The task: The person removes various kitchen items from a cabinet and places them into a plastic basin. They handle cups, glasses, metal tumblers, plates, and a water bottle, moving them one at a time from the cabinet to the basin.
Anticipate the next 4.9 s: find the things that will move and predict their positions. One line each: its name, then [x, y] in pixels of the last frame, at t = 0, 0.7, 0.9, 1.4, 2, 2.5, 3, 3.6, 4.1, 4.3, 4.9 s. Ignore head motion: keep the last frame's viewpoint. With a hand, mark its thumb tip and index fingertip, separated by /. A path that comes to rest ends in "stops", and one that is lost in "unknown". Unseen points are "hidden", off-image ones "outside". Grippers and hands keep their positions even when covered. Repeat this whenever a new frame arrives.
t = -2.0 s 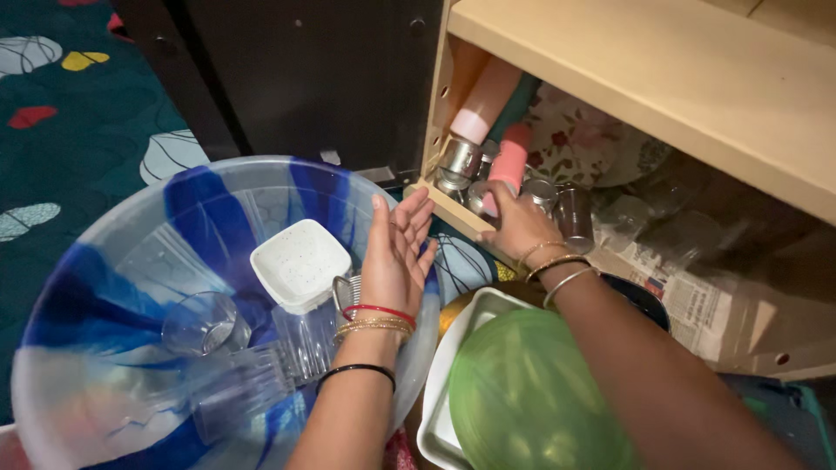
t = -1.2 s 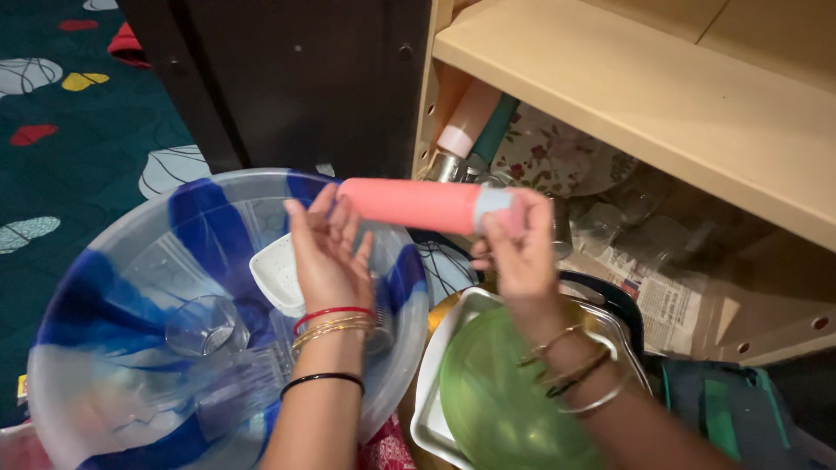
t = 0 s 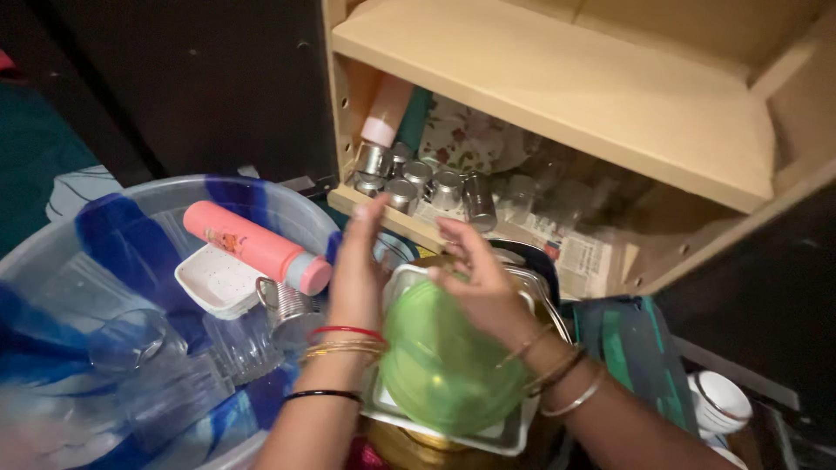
white striped teacup: [718, 399] [718, 399] [718, 399] [718, 399] [718, 399] [751, 408] [814, 424] [792, 436] [759, 433] [746, 429] outside
white striped teacup: hidden outside outside outside outside outside outside outside outside outside [780, 425]
left hand: [357, 213]/[383, 197] [618, 279]/[620, 275] [609, 269]/[594, 267] [586, 274]/[588, 276] [659, 294]/[651, 294] [743, 342]/[725, 339] outside outside/[771, 413] [798, 390]/[737, 399] [767, 370]/[711, 397] [742, 392]/[750, 375]
right hand: [431, 274]/[438, 223] [630, 325]/[616, 299] [639, 322]/[629, 294] [667, 314]/[645, 292] [719, 403]/[723, 366] [737, 441]/[756, 388] [766, 445]/[810, 331] [786, 429]/[775, 438] outside outside outside/[783, 431]

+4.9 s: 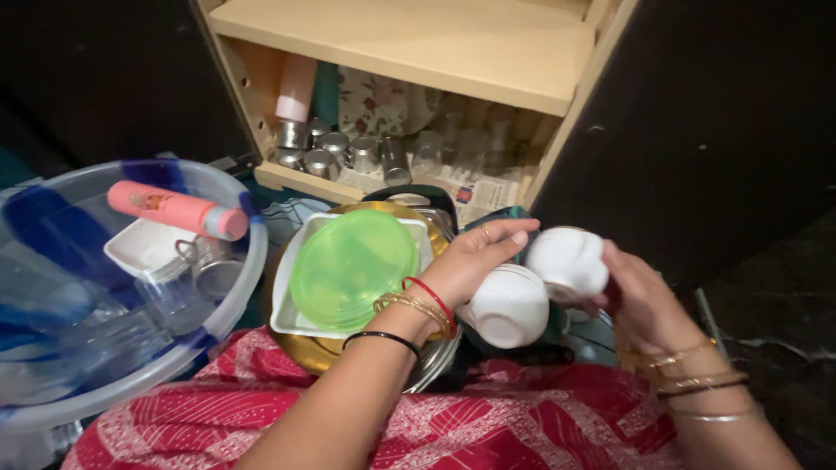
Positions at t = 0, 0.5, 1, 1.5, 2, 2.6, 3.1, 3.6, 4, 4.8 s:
white striped teacup: [507, 305] [341, 313] [236, 306] [127, 278] [124, 310] [151, 324] [142, 333] [81, 357] [88, 360] [102, 364]
white striped teacup: [568, 262] [404, 255] [278, 236] [241, 238] [170, 271] [178, 296] [180, 308] [165, 334] stops
left hand: [523, 237]/[538, 228] [371, 237]/[382, 253] [253, 236]/[269, 248] [86, 271]/[86, 266] [119, 307]/[109, 290] [125, 282]/[152, 291] [108, 280]/[133, 287] [120, 278]/[119, 295] [121, 283]/[90, 315] [272, 199]/[255, 194]
right hand: [609, 244]/[578, 269] [426, 218]/[401, 238] [262, 260]/[286, 221] [227, 256]/[250, 222] [167, 304]/[172, 239] [176, 328]/[188, 266] [187, 312]/[198, 284] [193, 312]/[196, 261] [210, 295]/[211, 245] [343, 219]/[349, 178]

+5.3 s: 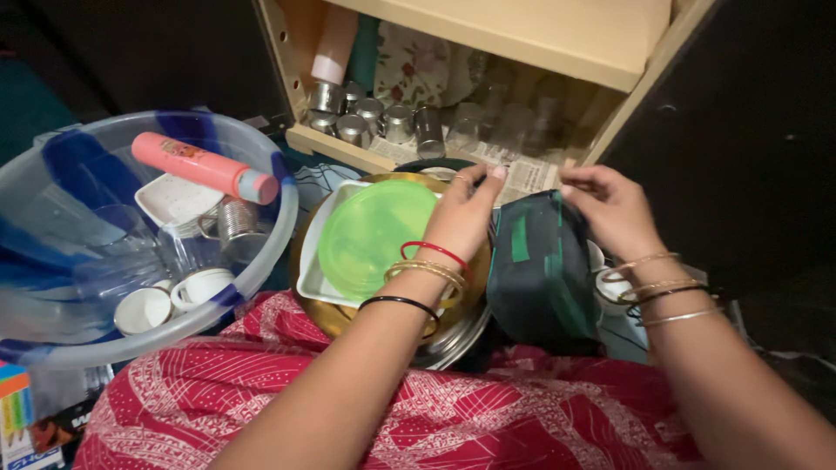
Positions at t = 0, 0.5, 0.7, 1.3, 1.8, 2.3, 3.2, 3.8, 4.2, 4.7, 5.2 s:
white striped teacup: [614, 289] [614, 289] [609, 289] [650, 254] [641, 242] [607, 230] [563, 239] [553, 259] [560, 282] [556, 242] [509, 219]
cream mug: [594, 256] [594, 256] [594, 256] [594, 256] hidden hidden [621, 261] [614, 223] [607, 246] [579, 191] [504, 170]
left hand: [499, 172]/[483, 169] [529, 195]/[520, 200] [527, 195]/[521, 203] [545, 200]/[537, 210] [645, 280]/[626, 213] [629, 233]/[583, 213] [558, 184]/[547, 212] [563, 192]/[573, 193] [578, 222]/[584, 235] [553, 173]/[556, 192] [485, 159]/[496, 174]
right hand: [564, 190]/[562, 174] [608, 279]/[604, 277] [616, 313]/[606, 306] [665, 228]/[665, 253] [654, 221]/[631, 230] [607, 277]/[602, 259] [628, 272]/[638, 265] [658, 198]/[599, 205] [632, 217]/[602, 214] [604, 288]/[604, 277] [590, 325]/[575, 313]

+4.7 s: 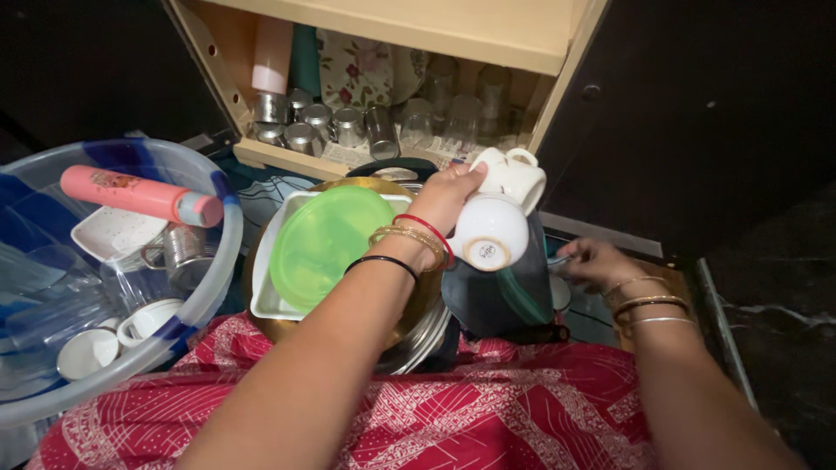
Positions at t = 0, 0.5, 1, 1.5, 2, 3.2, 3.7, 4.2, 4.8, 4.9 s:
white striped teacup: [490, 232] [448, 215] [398, 209] [261, 211] [160, 275] [176, 309] [182, 310] [164, 321] [141, 334] [141, 334]
cream mug: [511, 179] [439, 166] [383, 162] [229, 147] [103, 220] [117, 266] [119, 266] [131, 259] [92, 290] [92, 290]
white striped teacup: [559, 294] [556, 287] [554, 281] [596, 184] [297, 185] [171, 262] [178, 269] [188, 277] [187, 287] [187, 290]
left hand: [487, 164]/[494, 182] [421, 157]/[435, 170] [362, 159]/[374, 173] [221, 151]/[214, 170] [113, 226]/[99, 234] [125, 278]/[114, 275] [132, 270]/[119, 281] [122, 252]/[94, 250] [201, 238]/[168, 199] [222, 235]/[193, 190]
right hand: [559, 269]/[559, 258] [548, 308]/[535, 297] [561, 294]/[559, 298] [581, 212]/[607, 192] [304, 207]/[315, 189] [173, 278]/[169, 271] [173, 281]/[162, 284] [185, 273]/[162, 253] [260, 217]/[247, 183] [282, 213]/[272, 181]

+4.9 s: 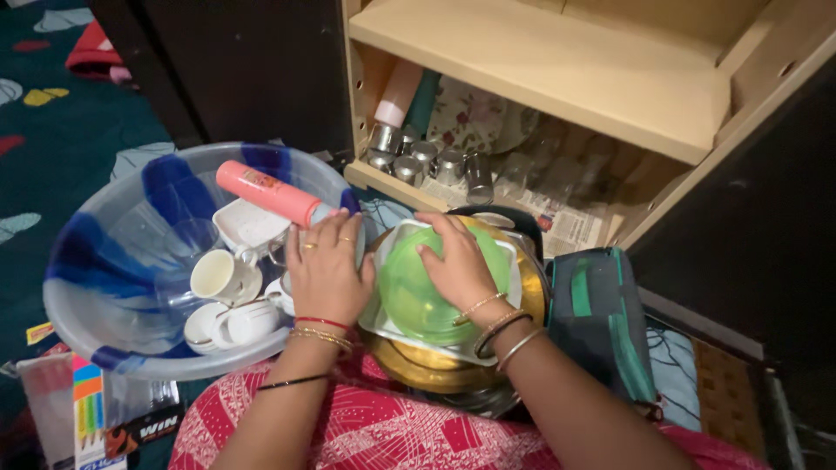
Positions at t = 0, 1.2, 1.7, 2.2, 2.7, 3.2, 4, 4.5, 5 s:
clear drinking glass: [513, 176] [513, 176] [512, 185] [508, 180] [512, 181] [508, 177] [305, 188] [103, 207] [140, 231]
left hand: [366, 259]/[355, 214] [457, 219]/[447, 188] [447, 209]/[431, 191] [443, 210]/[428, 195] [442, 209]/[428, 195] [435, 204]/[430, 195] [281, 181]/[297, 178] [111, 207]/[126, 211] [130, 242]/[139, 241]
right hand: [422, 249]/[419, 218] [504, 194]/[508, 178] [507, 191]/[518, 165] [511, 194]/[522, 163] [513, 196]/[525, 163] [514, 188]/[525, 157] [364, 238]/[368, 188] [333, 274]/[324, 249] [273, 263]/[261, 226]

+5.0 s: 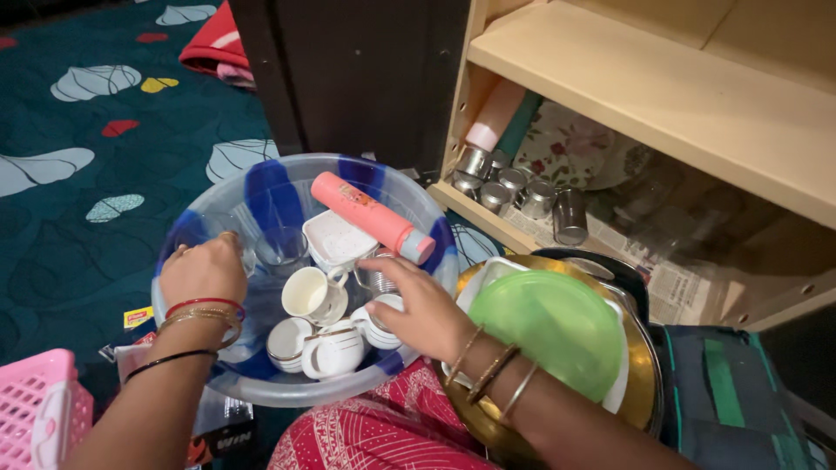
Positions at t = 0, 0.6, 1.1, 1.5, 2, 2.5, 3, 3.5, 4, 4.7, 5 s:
clear drinking glass: [666, 235] [666, 235] [666, 235] [666, 235] [666, 235] [666, 235] [660, 235] [658, 234] [659, 232] [662, 229] [630, 217]
left hand: [225, 255]/[232, 254] [225, 261]/[232, 258] [286, 236]/[254, 209] [434, 234]/[413, 195] [525, 246]/[507, 212] [552, 253]/[536, 229] [547, 254]/[537, 235] [545, 254]/[539, 236] [543, 251]/[538, 242] [530, 248]/[534, 233] [530, 245]/[521, 231]
right hand: [370, 308]/[363, 264] [366, 307]/[358, 268] [391, 296]/[388, 253] [462, 271]/[469, 224] [542, 272]/[552, 237] [621, 257]/[636, 235] [644, 267]/[664, 234] [657, 265]/[673, 234] [659, 262]/[675, 247] [661, 241]/[695, 233] [621, 244]/[640, 216]

